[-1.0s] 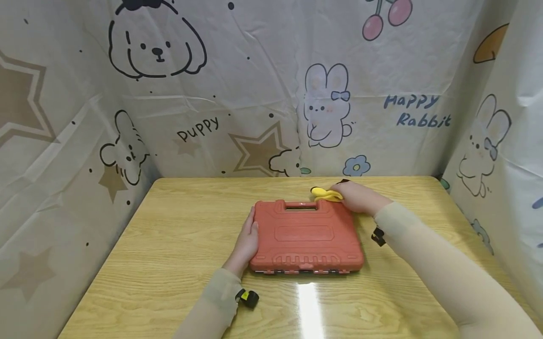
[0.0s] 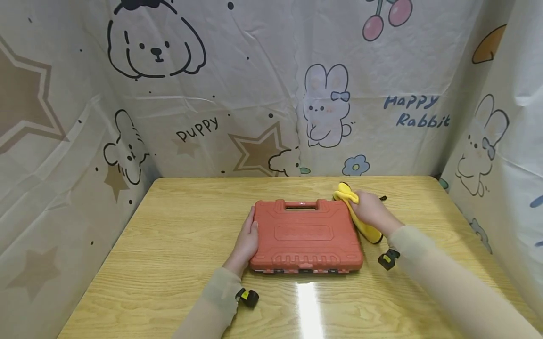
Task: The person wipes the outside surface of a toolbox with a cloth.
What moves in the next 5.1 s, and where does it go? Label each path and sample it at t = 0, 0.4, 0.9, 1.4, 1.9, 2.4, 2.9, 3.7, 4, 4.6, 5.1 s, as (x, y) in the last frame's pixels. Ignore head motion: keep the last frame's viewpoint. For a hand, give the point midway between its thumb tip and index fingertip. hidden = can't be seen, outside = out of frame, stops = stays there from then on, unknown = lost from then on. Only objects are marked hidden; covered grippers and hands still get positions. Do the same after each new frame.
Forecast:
yellow cloth with black trim: (358, 213) (362, 223) (366, 237) (371, 252) (375, 264) (379, 277) (378, 288) (354, 298) (341, 299) (310, 303) (290, 305)
right hand: (342, 200) (345, 209) (349, 224) (352, 239) (356, 249) (357, 260) (351, 265) (337, 275) (325, 276) (293, 281) (273, 283)

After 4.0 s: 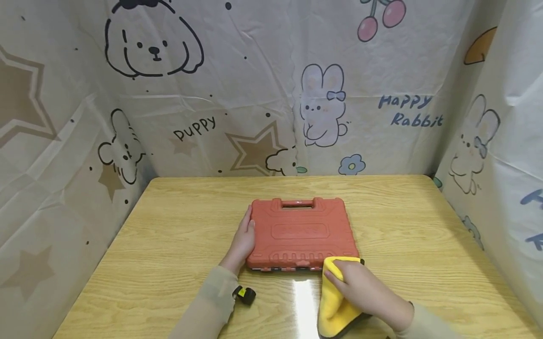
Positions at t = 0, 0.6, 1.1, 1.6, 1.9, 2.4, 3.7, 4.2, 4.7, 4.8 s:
yellow cloth with black trim: (338, 296) (307, 300) (287, 302) (278, 302) (274, 302) (277, 302) (297, 282) (298, 271) (301, 263) (301, 260)
right hand: (321, 273) (290, 278) (271, 280) (261, 280) (256, 281) (260, 284) (293, 254) (299, 241) (302, 232) (303, 230)

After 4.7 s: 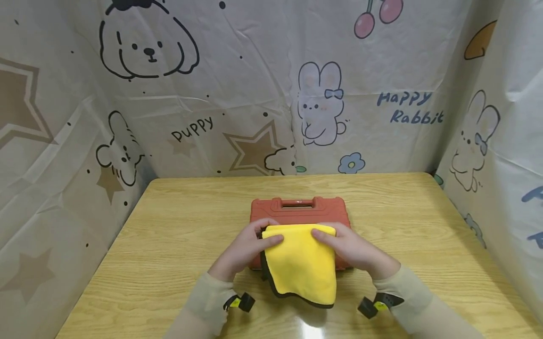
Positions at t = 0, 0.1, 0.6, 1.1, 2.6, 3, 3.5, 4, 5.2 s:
yellow cloth with black trim: (300, 264) (300, 261) (300, 255) (295, 246) (212, 208) (231, 202) (237, 208) (235, 211) (226, 225)
left hand: (278, 233) (278, 230) (274, 221) (266, 215) (196, 194) (224, 187) (241, 190) (241, 196) (242, 217)
right hand: (300, 232) (301, 230) (301, 225) (309, 215) (335, 205) (337, 205) unknown

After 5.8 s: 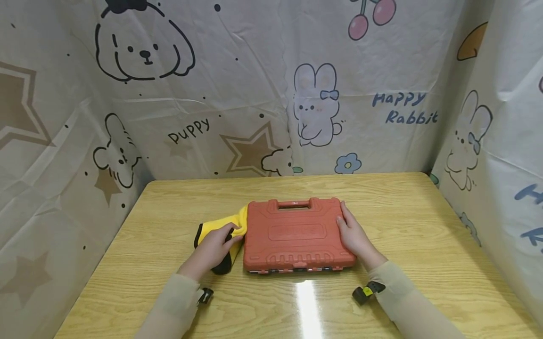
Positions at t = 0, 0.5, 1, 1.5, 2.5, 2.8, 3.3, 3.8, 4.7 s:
yellow cloth with black trim: (221, 237) (218, 248) (216, 257) (215, 262) (214, 269) (215, 267) (211, 267) (212, 262) (218, 244)
left hand: (237, 231) (236, 243) (235, 254) (234, 259) (234, 266) (234, 263) (231, 255) (228, 242) (213, 225)

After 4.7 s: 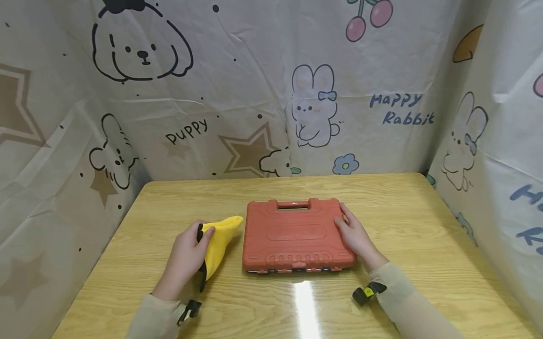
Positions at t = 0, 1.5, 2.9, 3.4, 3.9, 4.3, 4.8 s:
yellow cloth with black trim: (216, 245) (273, 230) (308, 225) (351, 199) (378, 194) (393, 192) (374, 205)
left hand: (211, 226) (254, 204) (263, 206) (261, 204) (275, 205) (287, 202) (286, 202)
right hand: (331, 208) (284, 204) (310, 204) (356, 183) (388, 179) (397, 179) (376, 191)

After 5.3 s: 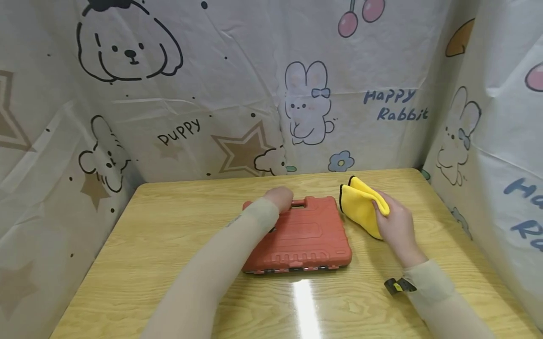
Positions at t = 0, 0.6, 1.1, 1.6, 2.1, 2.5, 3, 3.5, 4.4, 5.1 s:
red and black toolbox: (296, 235) (296, 235) (295, 235) (293, 227) (292, 211) (288, 198) (285, 190) (286, 200) (289, 221) (293, 231)
yellow cloth with black trim: (362, 206) (362, 212) (364, 213) (369, 214) (372, 214) stops
left hand: (282, 204) (283, 204) (282, 203) (283, 194) (282, 177) (277, 165) (276, 164) unknown
right hand: (364, 195) (361, 201) (366, 201) (372, 200) (377, 200) stops

